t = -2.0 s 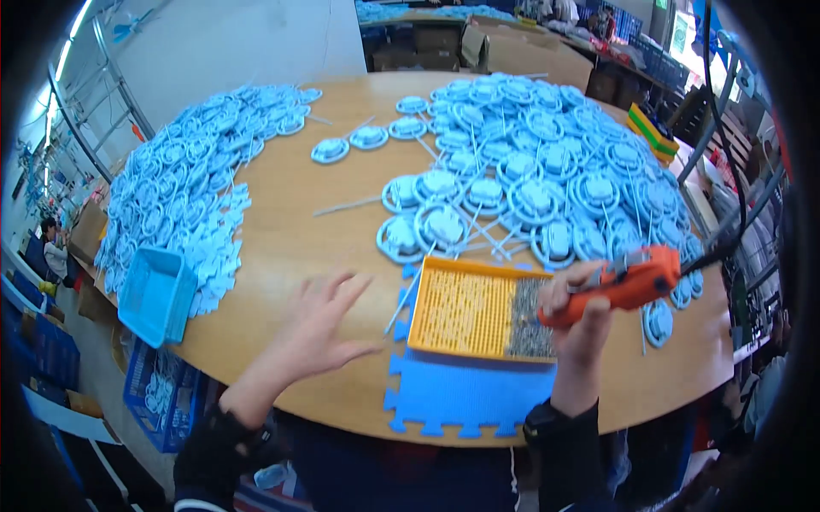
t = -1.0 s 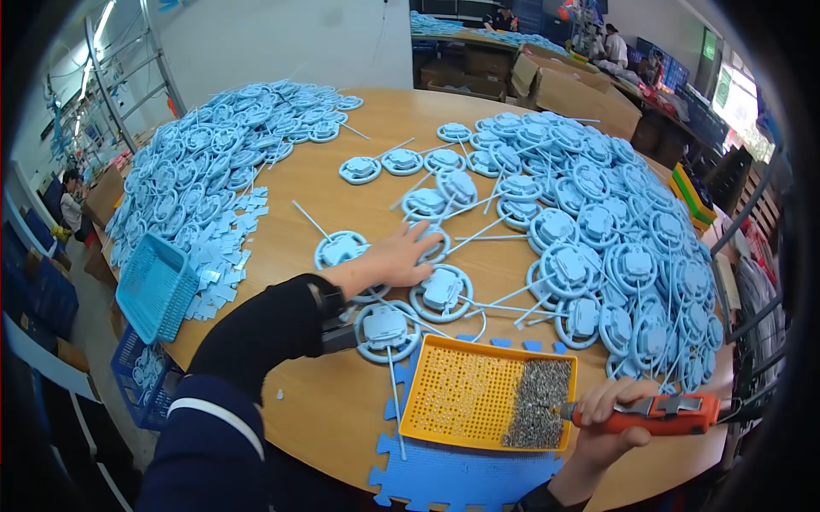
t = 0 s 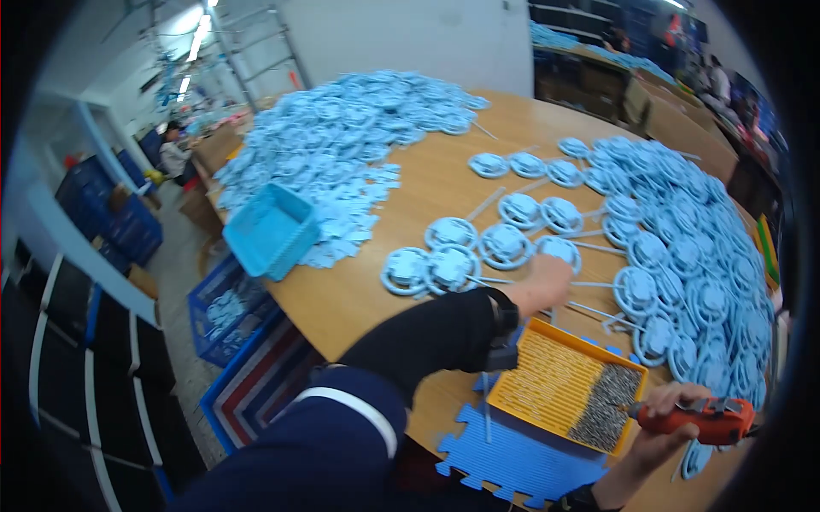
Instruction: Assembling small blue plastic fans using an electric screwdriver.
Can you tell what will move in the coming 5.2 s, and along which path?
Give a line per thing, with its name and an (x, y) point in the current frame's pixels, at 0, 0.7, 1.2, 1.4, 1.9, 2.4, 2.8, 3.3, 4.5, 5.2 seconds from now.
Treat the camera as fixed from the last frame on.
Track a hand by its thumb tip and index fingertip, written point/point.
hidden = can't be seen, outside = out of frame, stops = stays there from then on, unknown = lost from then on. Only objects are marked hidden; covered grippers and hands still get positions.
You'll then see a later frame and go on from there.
orange electric screwdriver: (698, 420) (692, 413) (665, 372) (662, 366) (657, 360) (672, 370) (614, 463) (592, 484) (596, 461) (632, 397)
blue ring-shaped fan part: hidden (489, 281) (449, 378) (449, 378) (454, 412) (468, 466) (501, 443) (501, 448) (478, 452) hidden
blue ring-shaped fan part: hidden (478, 217) (385, 330) stops
left hand: (561, 291)/(556, 287) (450, 243)/(445, 256) (356, 370)/(364, 353) (404, 401)/(422, 365) (450, 430)/(458, 386) (463, 485)/(470, 444) (501, 466)/(503, 425) (506, 465)/(510, 439) (473, 471)/(480, 438) (461, 348)/(457, 295)
right hand: (692, 436)/(686, 392) (685, 431)/(676, 380) (649, 374)/(639, 347) (648, 369)/(638, 344) (640, 355)/(634, 341) (663, 370)/(653, 343) (626, 499)/(602, 429) outside/(572, 449) (591, 489)/(575, 436) (616, 406)/(610, 375)

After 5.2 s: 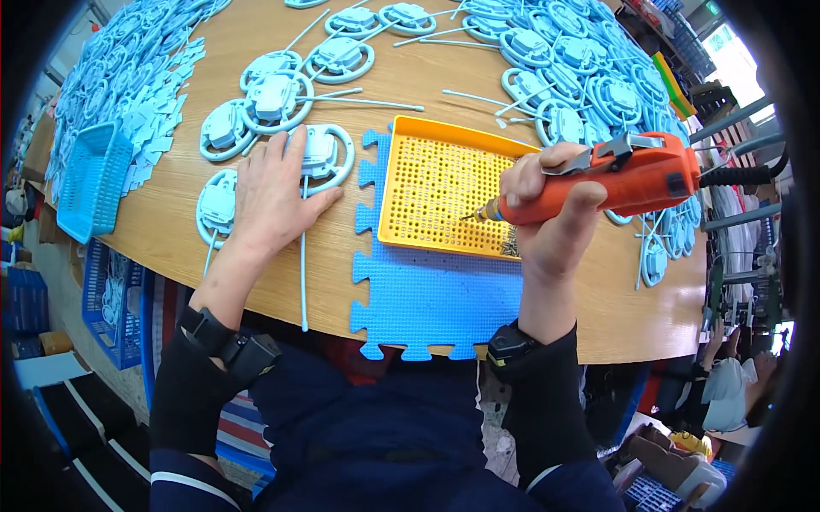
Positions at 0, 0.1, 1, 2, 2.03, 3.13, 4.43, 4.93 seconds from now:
orange electric screwdriver: (602, 180) (600, 179) (574, 289) (599, 200) (597, 196) (562, 312) (644, 199) (684, 222)
blue ring-shaped fan part: (318, 156) (315, 163) (412, 304) hidden hidden hidden hidden hidden
blue ring-shaped fan part: (223, 206) (223, 206) (223, 206) (223, 206) (223, 206) (401, 303) hidden hidden
blue ring-shaped fan part: (340, 59) (340, 59) (340, 59) (340, 59) (340, 59) (340, 59) (340, 59) (367, 100)
blue ring-shaped fan part: (352, 23) (352, 23) (352, 23) (352, 23) (352, 23) (352, 23) (352, 23) (412, 52)
blue ring-shaped fan part: (407, 18) (407, 18) (407, 18) (407, 18) (407, 18) (407, 18) (407, 18) (464, 50)
left hand: (327, 192)/(297, 129) (322, 200)/(296, 136) (417, 332)/(420, 277) (242, 280)/(212, 226) (244, 262)/(214, 209) (403, 331)/(404, 273) (291, 130)/(279, 74) (402, 68)/(384, 37)
right hand: (591, 193)/(551, 159) (588, 193)/(549, 158) (563, 352)/(495, 244) (600, 231)/(544, 175) (598, 230)/(541, 175) (527, 385)/(492, 260) (657, 244)/(591, 181) (685, 298)/(633, 203)

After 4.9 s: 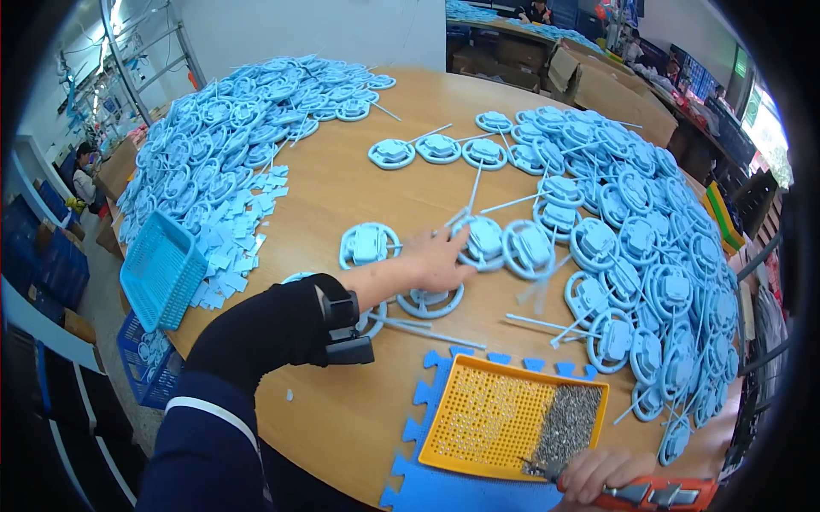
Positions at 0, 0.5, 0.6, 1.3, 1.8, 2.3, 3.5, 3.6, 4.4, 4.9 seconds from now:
orange electric screwdriver: (653, 494) (652, 483) (652, 481) (650, 467) (640, 478) (607, 480) (569, 503) (568, 502) outside outside
blue ring-shaped fan part: (478, 242) (479, 260) stops
blue ring-shaped fan part: (391, 154) (391, 154) (390, 162) (374, 228) stops
blue ring-shaped fan part: (437, 148) (439, 146) (449, 158) (390, 333) (436, 508) (443, 499) (428, 488) (428, 488) (434, 485) (426, 492)
blue ring-shaped fan part: (484, 154) (484, 154) (491, 160) (497, 197) (497, 197) (497, 197) hidden hidden hidden hidden
left hand: (467, 261)/(453, 218) (470, 164)/(441, 136) (473, 178)/(447, 148) (411, 375)/(401, 286) outside outside outside/(434, 505) outside/(429, 494) (438, 506)/(430, 464) outside/(431, 509)
right hand: outside/(618, 479) outside/(636, 474) outside/(634, 473) (643, 494)/(636, 436) (627, 494)/(609, 448) (587, 506)/(568, 450) outside/(539, 475) outside/(539, 473) outside unknown

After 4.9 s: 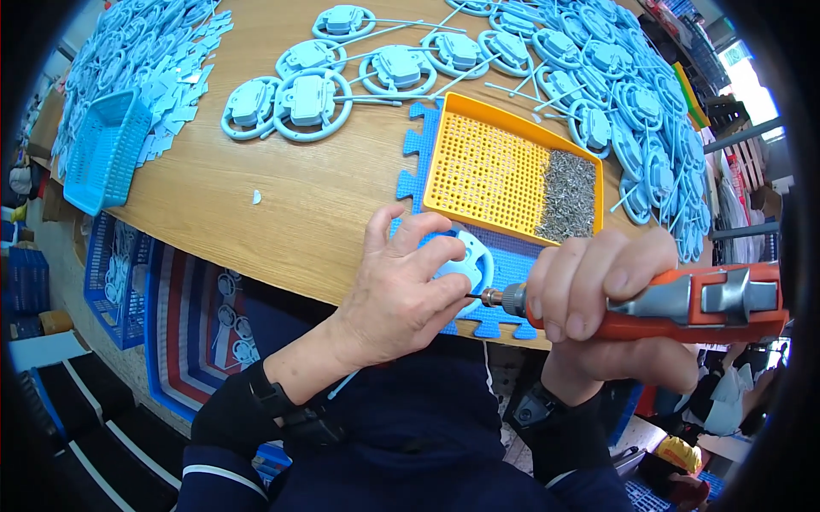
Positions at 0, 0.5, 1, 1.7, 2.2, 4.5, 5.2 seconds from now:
orange electric screwdriver: (660, 303) (663, 293) (650, 248) (661, 265) (658, 262) (681, 300) (687, 242)
blue ring-shaped fan part: (311, 104) (311, 104) (311, 104) (311, 104) (311, 104) (311, 104) (259, 104)
left hand: (460, 301)/(462, 290) (466, 293)/(455, 279) (462, 266)/(461, 251) (461, 268)/(464, 260) (468, 279)/(466, 249) unknown
right hand: (691, 403)/(630, 279) (683, 384)/(607, 254) (684, 336)/(599, 215) (685, 353)/(610, 226) (680, 347)/(596, 225) (672, 349)/(640, 238) (687, 290)/(638, 188)

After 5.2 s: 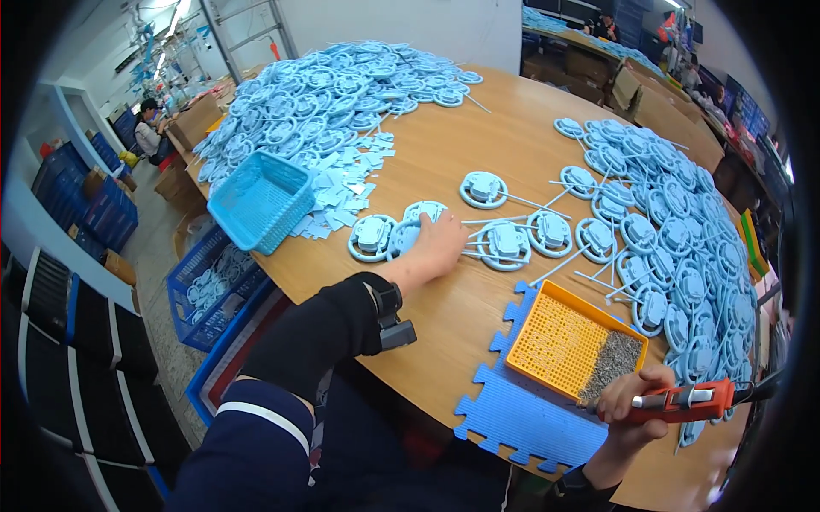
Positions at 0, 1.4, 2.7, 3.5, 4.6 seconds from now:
orange electric screwdriver: (673, 403) (659, 359) (650, 407) (622, 385) (642, 349)
blue ring-shaped fan part: (410, 241) (458, 412) (515, 414) (519, 416) hidden
blue ring-shaped fan part: (504, 244) (514, 377) (427, 345) (427, 345) (470, 379)
left hand: (450, 252)/(457, 236) (444, 460)/(476, 473) (510, 431)/(524, 390) (525, 432)/(525, 392) (450, 409)/(469, 357)
right hand: (662, 436)/(648, 367) (648, 371)/(628, 327) (666, 446)/(628, 380) (582, 412)/(570, 374) (630, 360)/(610, 337)

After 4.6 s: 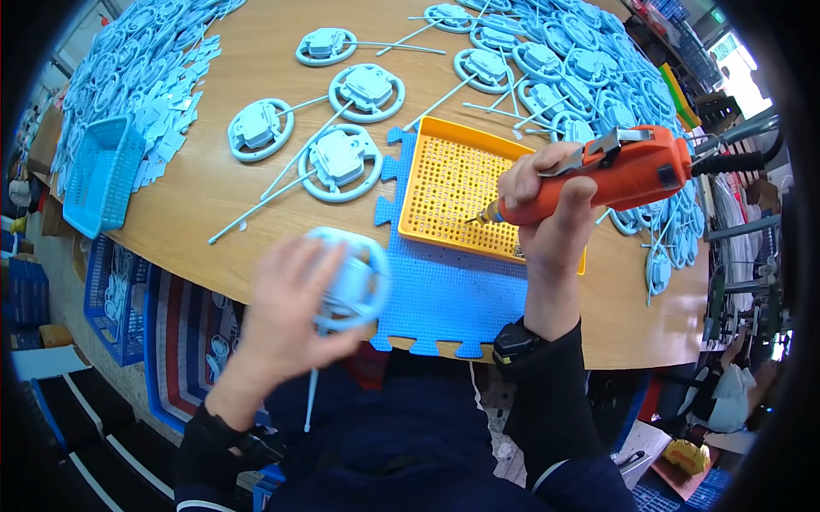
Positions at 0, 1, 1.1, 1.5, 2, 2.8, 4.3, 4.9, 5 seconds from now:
orange electric screwdriver: (600, 177) (601, 253) (600, 253) (595, 256) (596, 252) (604, 186) (601, 281) (603, 274) (599, 272)
blue ring-shaped fan part: (340, 163) (340, 163) (340, 163) (340, 163) (340, 163) (340, 159) (429, 293) stops
blue ring-shaped fan part: (343, 279) (420, 304) (419, 305) (423, 309) (427, 305) hidden hidden hidden hidden
left hand: (353, 321)/(343, 245) (442, 320)/(426, 257) (446, 313)/(434, 257) (440, 284)/(433, 277) (443, 316)/(437, 263) (345, 182)/(333, 128) (439, 319)/(440, 263) stops
right hand: (589, 194)/(540, 167) (604, 305)/(523, 225) (605, 304)/(523, 224) (593, 310)/(515, 229) (533, 319)/(491, 242) (594, 211)/(546, 165) (612, 338)/(529, 251) (633, 336)/(539, 243) (630, 336)/(537, 244)

